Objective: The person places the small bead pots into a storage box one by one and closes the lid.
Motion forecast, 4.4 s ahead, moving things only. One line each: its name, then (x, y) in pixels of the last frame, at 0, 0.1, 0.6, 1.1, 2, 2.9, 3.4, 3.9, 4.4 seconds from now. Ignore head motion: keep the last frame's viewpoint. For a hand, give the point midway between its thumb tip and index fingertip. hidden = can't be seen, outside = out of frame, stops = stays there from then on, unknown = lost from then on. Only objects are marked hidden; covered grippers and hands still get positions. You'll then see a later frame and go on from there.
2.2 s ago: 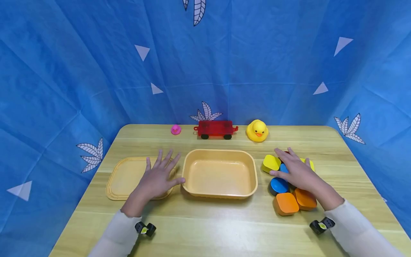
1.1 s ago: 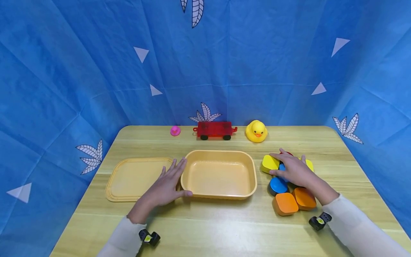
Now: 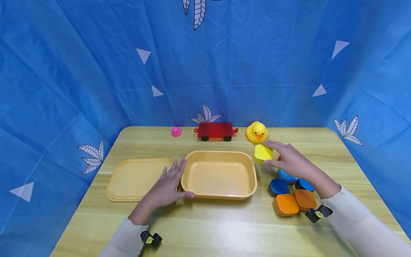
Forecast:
yellow square bead pot: (263, 154) (260, 154) (241, 154) (221, 160) (201, 166) (198, 167) stops
right hand: (263, 152) (260, 152) (241, 153) (222, 158) (201, 164) (200, 165) (208, 162) (219, 164) (233, 165)

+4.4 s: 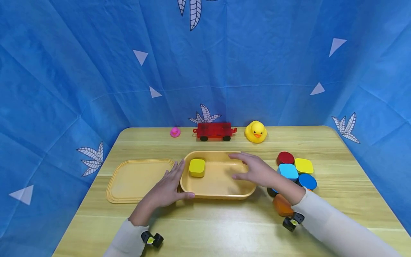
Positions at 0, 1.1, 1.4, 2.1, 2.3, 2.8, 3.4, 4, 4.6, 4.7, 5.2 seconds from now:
blue round bead pot: (272, 191) (272, 191) (272, 191) (272, 191) (272, 191) (275, 184) (272, 182) (271, 180) (268, 170) (266, 168) (254, 161)
right hand: (232, 165) (270, 171) (278, 171) (279, 179) (279, 180) (277, 180) (270, 180) (269, 178) (266, 167) (264, 166) (252, 159)

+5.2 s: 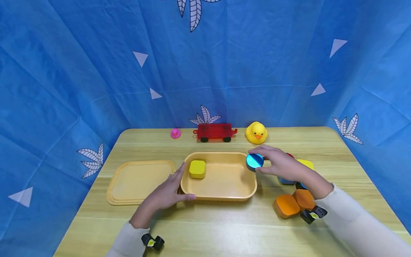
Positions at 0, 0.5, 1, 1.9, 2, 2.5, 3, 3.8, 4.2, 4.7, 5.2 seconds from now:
blue round bead pot: (254, 162) (235, 163) (220, 166) (214, 169) stops
right hand: (253, 161) (234, 162) (219, 164) (216, 165) (218, 165) (240, 165) (269, 171) (286, 196) (287, 203) (286, 204) (283, 201)

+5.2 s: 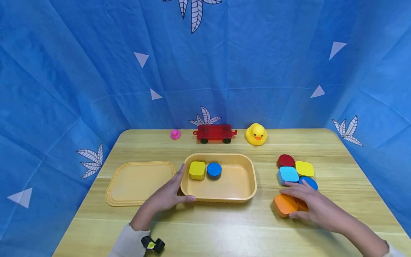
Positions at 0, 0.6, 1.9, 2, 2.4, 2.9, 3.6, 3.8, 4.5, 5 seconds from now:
orange square bead pot: (285, 206) (279, 189) (237, 168) (235, 167) (230, 169) stops
right hand: (283, 202) (277, 187) (237, 166) (235, 166) (229, 167) (230, 169) (231, 168) (234, 167) (248, 167) (268, 170)

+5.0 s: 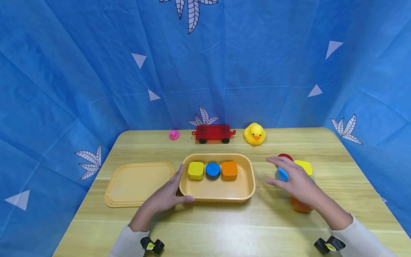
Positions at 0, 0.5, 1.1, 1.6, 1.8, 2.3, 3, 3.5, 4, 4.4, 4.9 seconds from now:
orange square bead pot: (301, 206) (301, 206) (301, 206) (301, 206) (303, 201) (303, 203) (298, 199) (288, 187) (269, 172) (255, 164) (246, 164)
right hand: (266, 169) (287, 178) (303, 192) (299, 197) (299, 198) (298, 198) (292, 196) (283, 185) (267, 170) (253, 162) (243, 163)

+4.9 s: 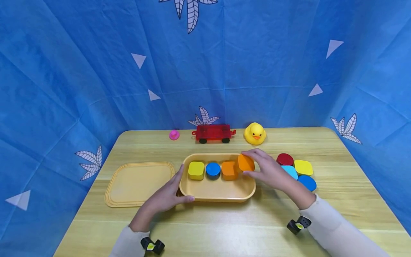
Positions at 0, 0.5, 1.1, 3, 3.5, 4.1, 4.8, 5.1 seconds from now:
orange square bead pot: (245, 164) (243, 166) (242, 165) (240, 170) stops
right hand: (243, 162) (241, 163) (240, 162) (241, 166) (258, 166) (282, 171) (287, 175) (285, 174)

